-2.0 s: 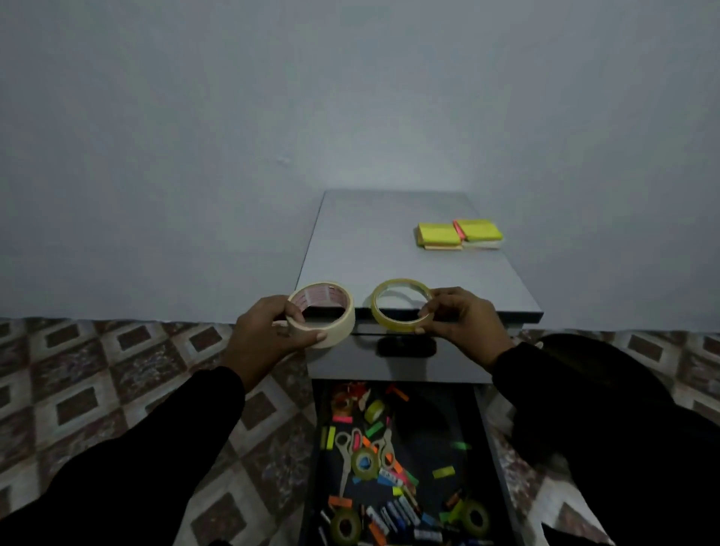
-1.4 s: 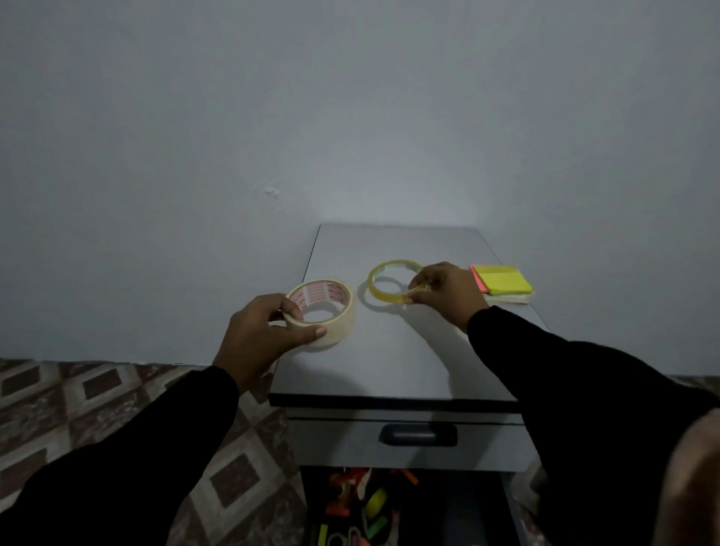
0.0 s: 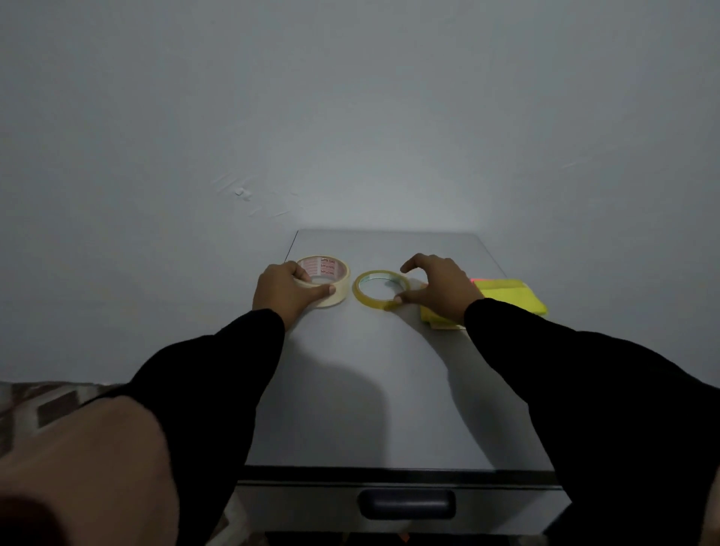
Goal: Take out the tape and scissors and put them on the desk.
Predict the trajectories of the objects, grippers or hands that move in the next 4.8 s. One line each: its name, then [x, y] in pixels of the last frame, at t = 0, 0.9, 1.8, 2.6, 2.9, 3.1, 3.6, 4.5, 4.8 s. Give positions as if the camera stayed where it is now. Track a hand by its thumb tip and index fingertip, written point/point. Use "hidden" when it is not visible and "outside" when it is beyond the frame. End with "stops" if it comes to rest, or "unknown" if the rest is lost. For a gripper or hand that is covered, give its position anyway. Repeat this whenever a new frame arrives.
left hand: [332, 289]/[309, 284] [319, 441]/[297, 397] outside outside outside outside outside outside outside
right hand: [393, 295]/[402, 269] [441, 470]/[442, 437] outside outside outside outside outside outside outside

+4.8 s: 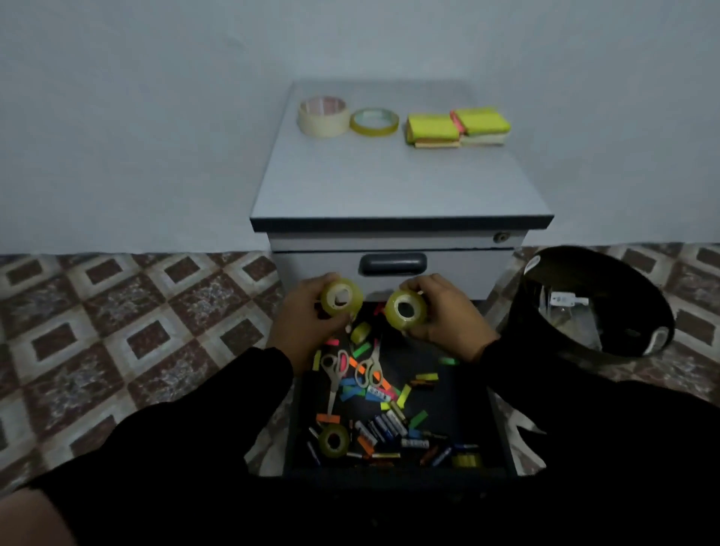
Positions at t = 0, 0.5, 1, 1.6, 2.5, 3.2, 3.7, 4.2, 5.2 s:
small yellow tape roll: [341, 298] [307, 182] [311, 147] [323, 151] [359, 137] stops
small yellow tape roll: [405, 310] [381, 184] [384, 141] [386, 136] stops
left hand: [349, 313]/[337, 275] [326, 196]/[305, 163] [324, 152]/[312, 129] [339, 157]/[322, 134] [371, 142]/[359, 125] [390, 221]/[374, 186] [358, 392]/[334, 348] [332, 403]/[312, 358] [304, 387]/[281, 366]
right hand: [405, 329]/[402, 287] [375, 201]/[379, 161] [380, 148]/[385, 122] [385, 140]/[388, 122] [403, 135]/[400, 108] [421, 232]/[417, 177] [430, 384]/[424, 332] [392, 431]/[379, 391] [335, 451]/[326, 416]

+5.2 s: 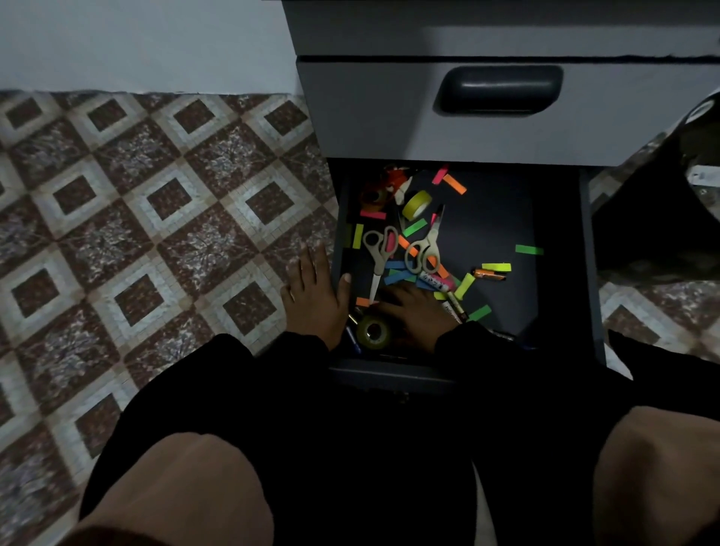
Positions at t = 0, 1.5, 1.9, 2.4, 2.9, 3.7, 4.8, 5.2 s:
small yellow tape roll: [374, 331] [477, 258] [475, 262] [475, 262] [493, 201] outside outside outside
small yellow tape roll: [417, 205] [424, 211] [428, 223] [421, 226] [404, 176] outside outside outside
left hand: [344, 270]/[315, 243] [420, 218]/[414, 197] [430, 236]/[421, 199] [424, 236]/[415, 202] [410, 205]/[399, 149] outside outside outside
right hand: [378, 341]/[368, 303] [477, 275]/[482, 236] [471, 279]/[479, 232] [472, 278]/[476, 234] [486, 233]/[486, 170] outside outside outside

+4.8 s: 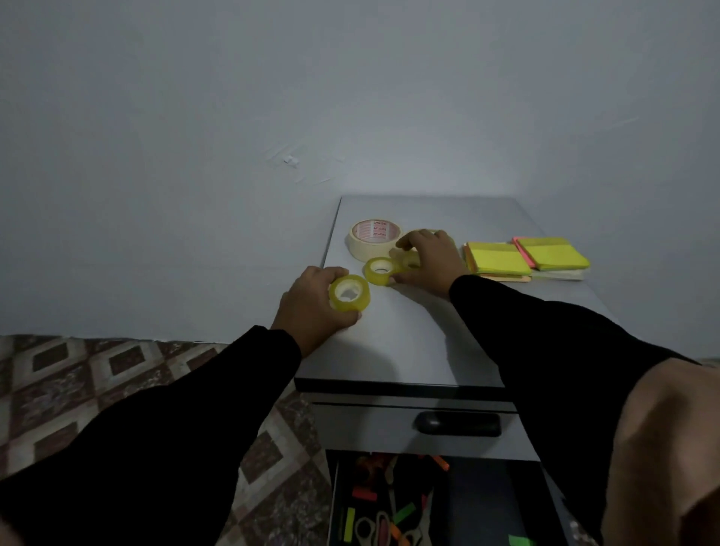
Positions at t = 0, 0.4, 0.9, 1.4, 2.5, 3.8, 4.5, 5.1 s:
small yellow tape roll: [349, 294] [415, 264] [430, 252] stops
cream-handled scissors: [372, 534] [372, 534] [372, 534] [372, 534] [372, 534] [377, 545] outside outside
cream-handled scissors: [421, 527] [421, 527] [421, 527] [421, 527] [421, 527] outside outside outside
left hand: [366, 314]/[350, 277] [434, 285]/[412, 253] [440, 271]/[416, 233] [468, 297]/[432, 258] outside/[368, 520] outside/[374, 544] outside outside
right hand: [390, 278]/[399, 245] [460, 293]/[468, 260] [504, 306]/[508, 272] [512, 325]/[514, 294] outside outside outside outside

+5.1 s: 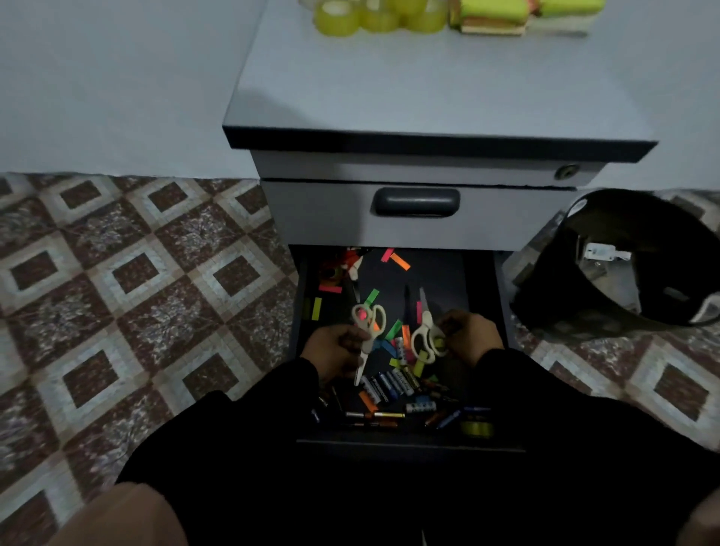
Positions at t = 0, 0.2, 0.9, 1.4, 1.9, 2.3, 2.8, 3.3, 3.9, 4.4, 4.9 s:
cream-handled scissors: [367, 333] [355, 321] [296, 128] [273, 43] [280, 57] [279, 55] [272, 56] [272, 56] [272, 56] [272, 56] hidden
cream-handled scissors: [426, 333] [433, 327] [419, 173] [398, 121] [394, 119] [379, 111] [326, 86] [312, 80] [309, 85] stops
left hand: [357, 363]/[368, 342] [345, 357]/[355, 333] [290, 186]/[303, 148] [260, 81]/[282, 52] [262, 85]/[284, 60] [270, 79]/[274, 49] [263, 127]/[238, 94] [265, 147]/[244, 109] [276, 157]/[260, 121] [353, 316]/[327, 276] [337, 342]/[313, 297]
right hand: [448, 335]/[440, 325] [458, 330]/[446, 317] [469, 179]/[448, 163] [443, 124]/[422, 112] [423, 125]/[413, 107] [409, 115]/[399, 95] [362, 84]/[346, 75] [338, 84]/[324, 64] [350, 113]/[341, 92] [442, 315]/[436, 289] [428, 380]/[413, 331]

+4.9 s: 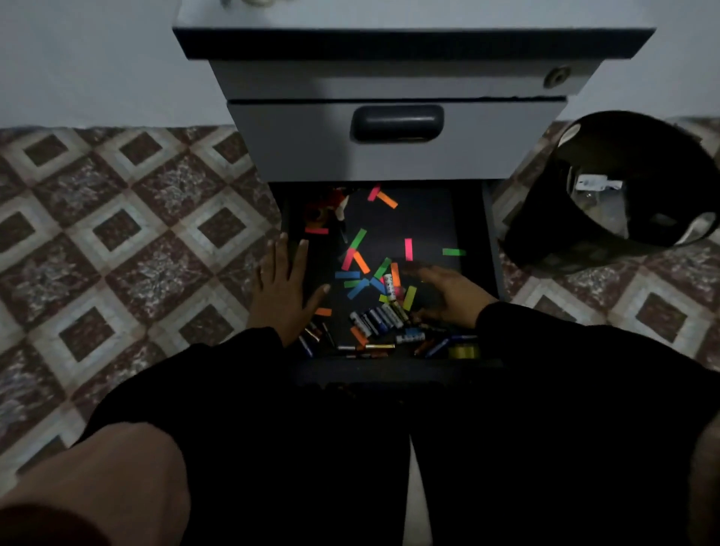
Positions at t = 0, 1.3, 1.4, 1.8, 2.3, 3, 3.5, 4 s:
small yellow tape roll: [318, 214] [318, 214] [318, 214] [318, 214] [318, 214] [318, 214] [318, 214] [340, 247]
small red-handled scissors: [334, 199] [334, 199] [334, 199] [334, 199] [334, 199] [344, 217] [374, 245] hidden
small white-handled scissors: [341, 208] [341, 208] [341, 208] [341, 208] [343, 207] [345, 206] [397, 230] [409, 234]
left hand: [325, 278]/[297, 235] [304, 260]/[286, 228] [303, 261]/[286, 228] [304, 261]/[290, 228] [302, 259]/[289, 228] [305, 258]/[286, 227] [327, 259]/[314, 228] [313, 246]/[290, 212]
right hand: [416, 311]/[401, 265] [330, 338]/[316, 294] [318, 347]/[304, 304] [357, 310]/[352, 281] [330, 243]/[326, 204] [347, 260]/[338, 216] [401, 290]/[392, 260] [351, 273]/[347, 233]

